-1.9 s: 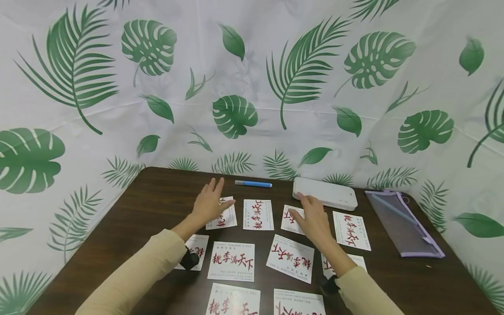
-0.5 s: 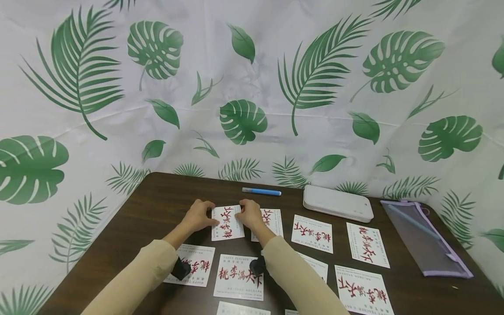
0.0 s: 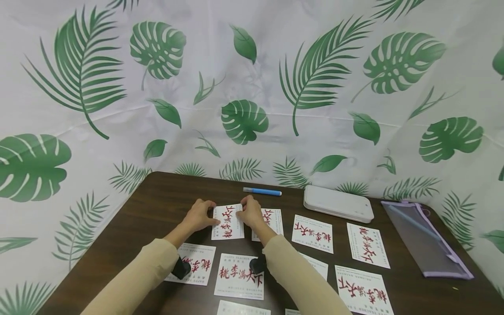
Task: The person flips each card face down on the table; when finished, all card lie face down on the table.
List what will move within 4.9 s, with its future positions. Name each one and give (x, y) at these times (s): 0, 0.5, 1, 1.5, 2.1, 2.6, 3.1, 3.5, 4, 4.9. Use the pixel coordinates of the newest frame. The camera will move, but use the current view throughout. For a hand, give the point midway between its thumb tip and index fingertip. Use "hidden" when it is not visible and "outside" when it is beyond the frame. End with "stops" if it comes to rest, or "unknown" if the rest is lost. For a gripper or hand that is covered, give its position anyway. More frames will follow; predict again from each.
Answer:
white card with red calligraphy: (228, 221) (228, 221) (234, 221) (237, 213) (241, 197) (239, 196) (244, 192) (241, 198) (228, 209) (223, 216)
left hand: (219, 214) (219, 212) (223, 205) (225, 198) (232, 189) (236, 184) (233, 192) (231, 197) (218, 206) (213, 212)
right hand: (241, 208) (244, 206) (250, 205) (248, 202) (238, 205) (245, 198) (257, 192) (256, 197) (242, 209) (238, 218)

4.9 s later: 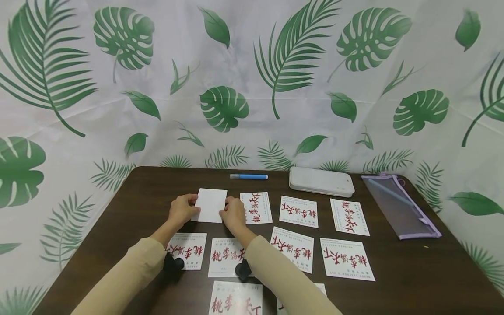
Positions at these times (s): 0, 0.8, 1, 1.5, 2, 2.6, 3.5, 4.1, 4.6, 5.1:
white card with red calligraphy: (256, 207) (256, 207) (256, 207) (256, 207) (256, 209) (256, 208) (254, 207) (255, 204) (255, 195) (255, 183)
left hand: (200, 203) (200, 204) (200, 205) (224, 195) (244, 200) (246, 201) (244, 197) (245, 187) (246, 181) (252, 173)
right hand: (226, 206) (225, 209) (226, 211) (257, 190) (269, 197) (269, 197) (270, 192) (271, 191) (255, 196) (255, 192)

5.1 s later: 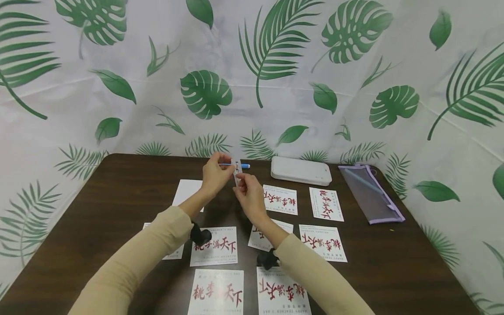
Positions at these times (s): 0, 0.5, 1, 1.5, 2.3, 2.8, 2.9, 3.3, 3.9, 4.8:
white card with red calligraphy: (238, 173) (238, 171) (236, 176) (233, 183) (231, 190) stops
left hand: (235, 163) (226, 169) (225, 175) (220, 182) (221, 191) (221, 191) (221, 191) (220, 192) (220, 194) (259, 189)
right hand: (238, 182) (253, 175) (252, 178) (247, 185) (247, 193) (247, 193) (246, 193) (246, 194) (245, 195) (292, 188)

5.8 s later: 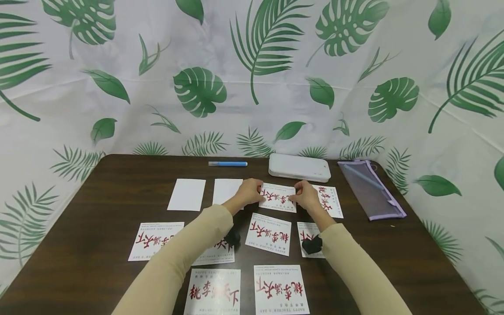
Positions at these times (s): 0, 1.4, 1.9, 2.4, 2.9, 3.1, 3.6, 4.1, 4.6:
white card with red calligraphy: (278, 197) (276, 192) (273, 183) (270, 178) (273, 179) (273, 184) (271, 194) stops
left hand: (265, 196) (263, 179) (268, 173) (258, 170) (258, 182) (259, 186) (259, 194) (257, 202) (259, 201)
right hand: (296, 192) (285, 184) (270, 188) (289, 177) (293, 180) (293, 184) (290, 195) stops

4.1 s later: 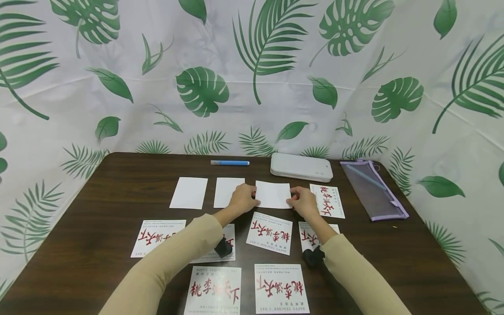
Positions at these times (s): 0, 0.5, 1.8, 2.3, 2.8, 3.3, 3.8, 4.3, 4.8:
white card with red calligraphy: (327, 200) (327, 200) (326, 199) (326, 199) (326, 200) (328, 199) (327, 196) (323, 193) (319, 184)
left hand: (259, 201) (261, 201) (313, 192) (315, 196) (316, 201) (316, 199) (315, 188) (312, 183) (310, 179)
right hand: (291, 195) (294, 193) (337, 191) (337, 191) (338, 192) (342, 188) (342, 184) (337, 183) (312, 196)

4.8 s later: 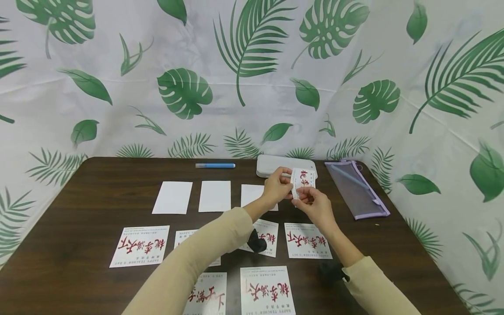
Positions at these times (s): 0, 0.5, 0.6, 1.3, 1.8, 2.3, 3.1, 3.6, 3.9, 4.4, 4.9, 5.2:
white card with red calligraphy: (304, 185) (304, 181) (303, 181) (302, 180) (303, 196) (304, 199) stops
left hand: (295, 179) (300, 176) (303, 174) (290, 185) (294, 203) (292, 208) (285, 189) (216, 192) (181, 201) (132, 224) (127, 235) (128, 236)
right hand: (298, 197) (305, 195) (308, 193) (322, 187) (319, 200) (320, 203) (302, 184) (238, 188) (207, 199) (168, 225) (164, 232) (165, 233)

